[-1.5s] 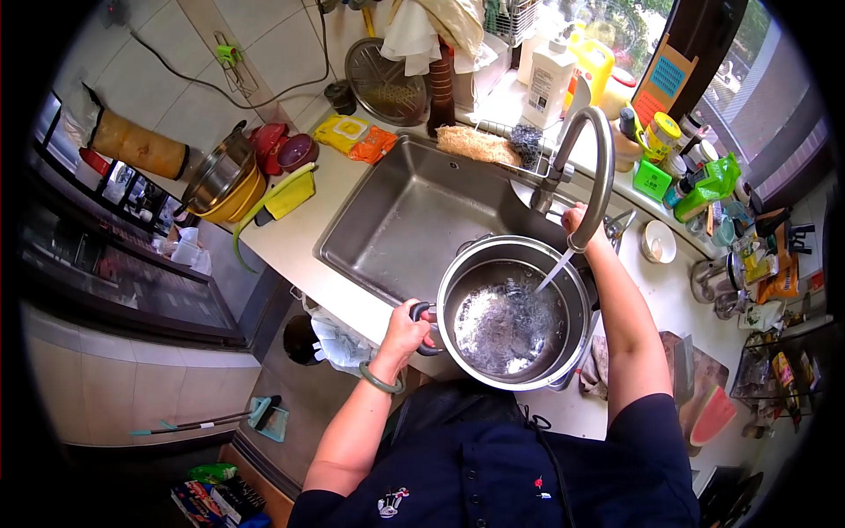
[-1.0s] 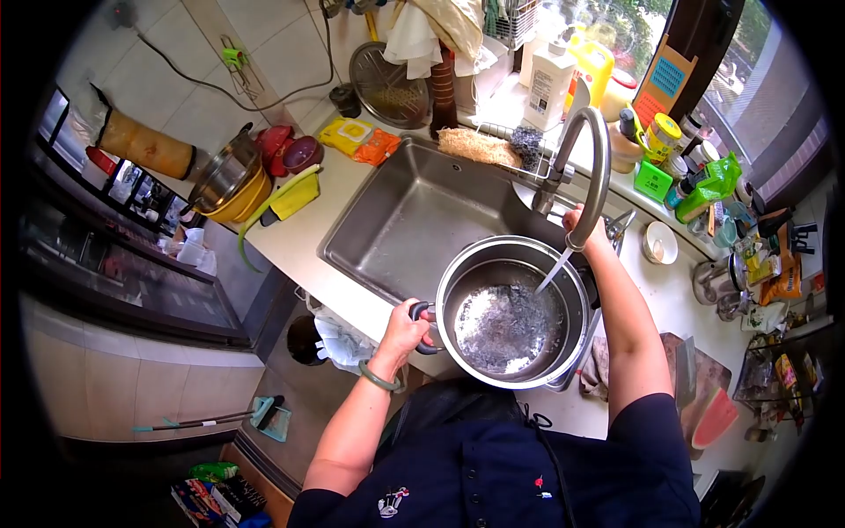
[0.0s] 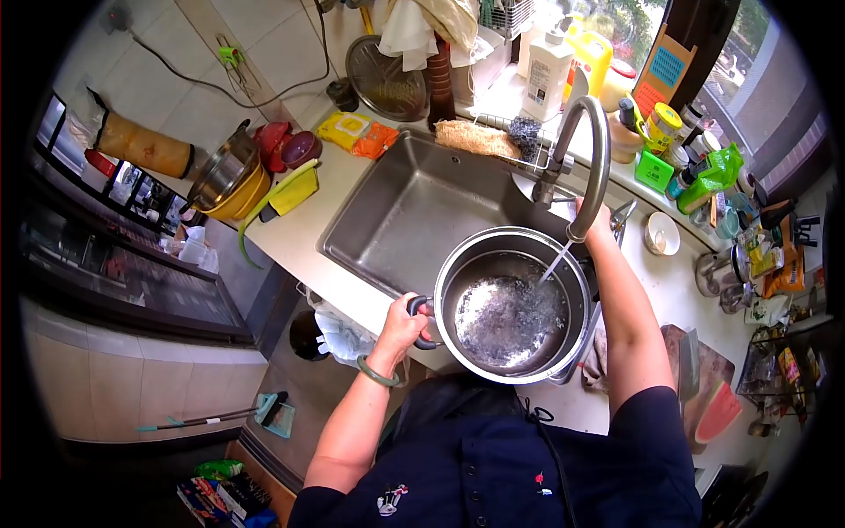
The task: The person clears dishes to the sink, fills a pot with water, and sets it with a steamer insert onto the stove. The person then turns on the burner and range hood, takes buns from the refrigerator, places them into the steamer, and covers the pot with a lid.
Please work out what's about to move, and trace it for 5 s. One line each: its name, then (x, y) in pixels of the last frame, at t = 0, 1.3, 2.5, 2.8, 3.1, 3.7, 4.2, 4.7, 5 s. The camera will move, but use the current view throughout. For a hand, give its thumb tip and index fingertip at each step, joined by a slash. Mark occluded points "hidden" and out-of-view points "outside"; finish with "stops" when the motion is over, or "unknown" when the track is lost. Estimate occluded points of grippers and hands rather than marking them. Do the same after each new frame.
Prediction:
steel pot with black handles: (511, 305) (528, 361) outside hidden hidden hidden hidden hidden hidden
left hand: (425, 320)/(425, 311) (447, 312)/(447, 311) outside unknown
right hand: (578, 211)/(580, 209) (625, 381)/(631, 375) unknown

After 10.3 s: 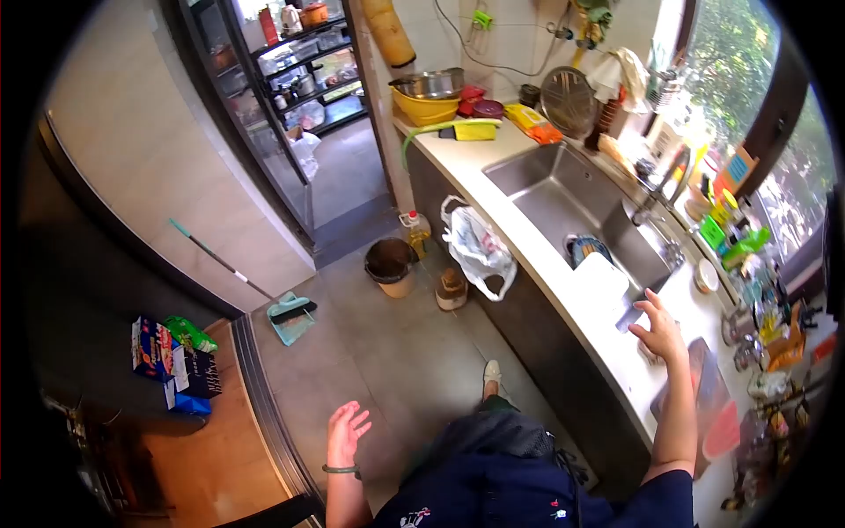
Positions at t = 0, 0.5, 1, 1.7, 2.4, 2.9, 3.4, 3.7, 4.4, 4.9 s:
perforated steel steamer insert: (429, 84) (429, 84) (429, 78) (445, 72) (645, 382) hidden hidden hidden hidden hidden
left hand: (351, 406)/(355, 403) (353, 172)/(354, 175) (401, 74)/(401, 85) (411, 82)/(413, 84) (580, 340)/(587, 341) outside unknown
right hand: (633, 330)/(639, 308) (542, 196)/(539, 184) (562, 290)/(569, 285) (516, 310)/(531, 306) outside unknown

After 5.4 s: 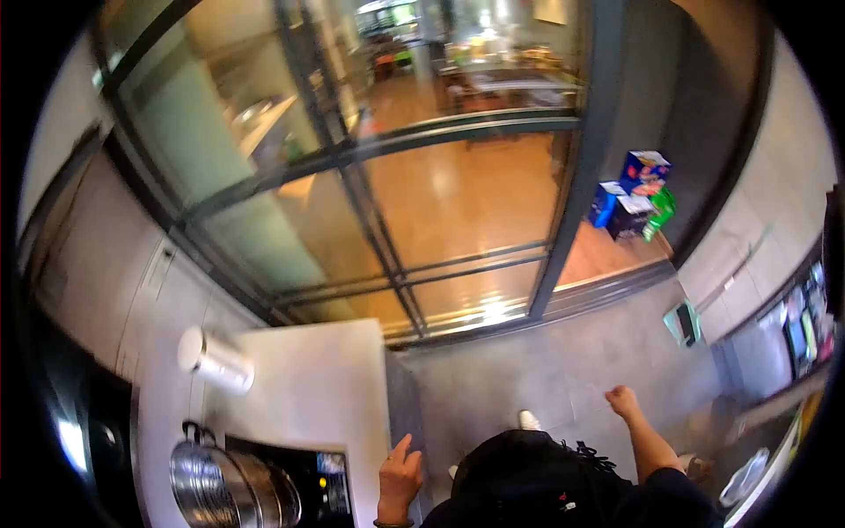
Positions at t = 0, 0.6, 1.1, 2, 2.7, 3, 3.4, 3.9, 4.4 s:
grey upper refrigerator door: hidden (596, 43) (596, 43) (596, 43) (596, 43) (604, 49) (612, 51) (597, 37) (564, 30)
left hand: (419, 457)/(419, 451) (653, 290)/(652, 285) (645, 210)/(642, 201) (579, 151)/(568, 147) (506, 111)/(498, 110) (498, 101)/(491, 101) (492, 89)/(489, 90) (499, 81)/(499, 81) (527, 80)/(532, 81)
right hand: (603, 398)/(609, 400) (681, 373)/(680, 376) (687, 365)/(687, 371) (634, 140)/(635, 139) (560, 60)/(561, 57) (563, 50)/(564, 47) (565, 52)/(569, 52) (553, 51)/(557, 50) (524, 47)/(527, 41)

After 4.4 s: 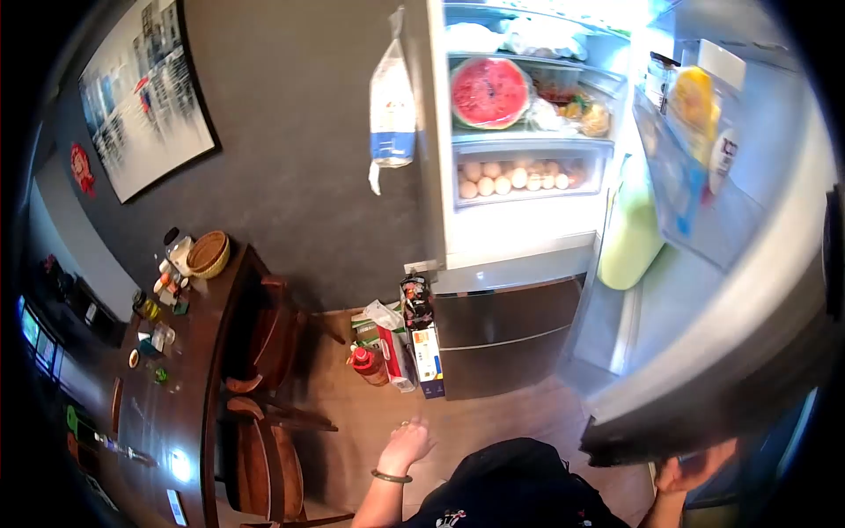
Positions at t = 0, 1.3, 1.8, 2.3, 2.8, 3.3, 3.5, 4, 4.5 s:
grey upper refrigerator door: (700, 238) (690, 252) (722, 104) stops
roll of plastic wrap: hidden hidden (489, 414) (489, 414) (484, 412) (398, 406) (354, 380) outside outside
left hand: (436, 442)/(425, 424) (526, 323)/(524, 311) unknown
right hand: (669, 465)/(710, 443) (783, 392)/(788, 389) unknown

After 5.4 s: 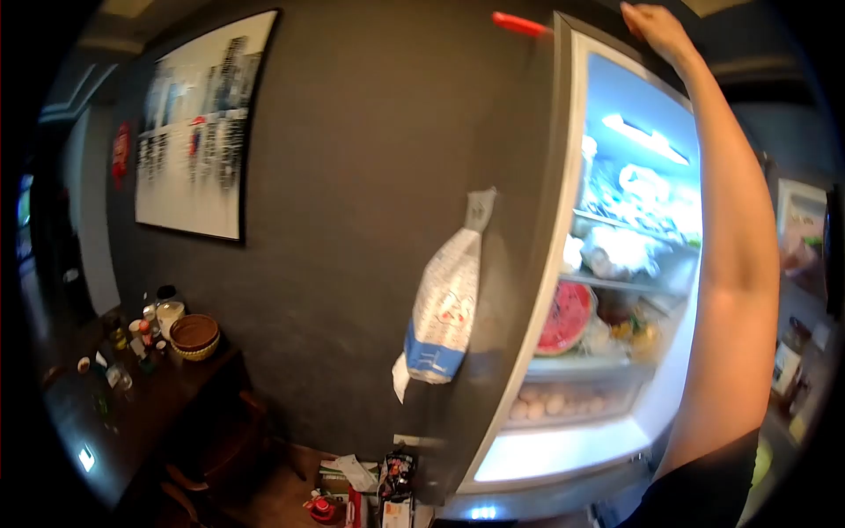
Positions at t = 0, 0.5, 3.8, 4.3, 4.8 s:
right hand: (622, 15)/(633, 29) (687, 260)/(693, 246) unknown

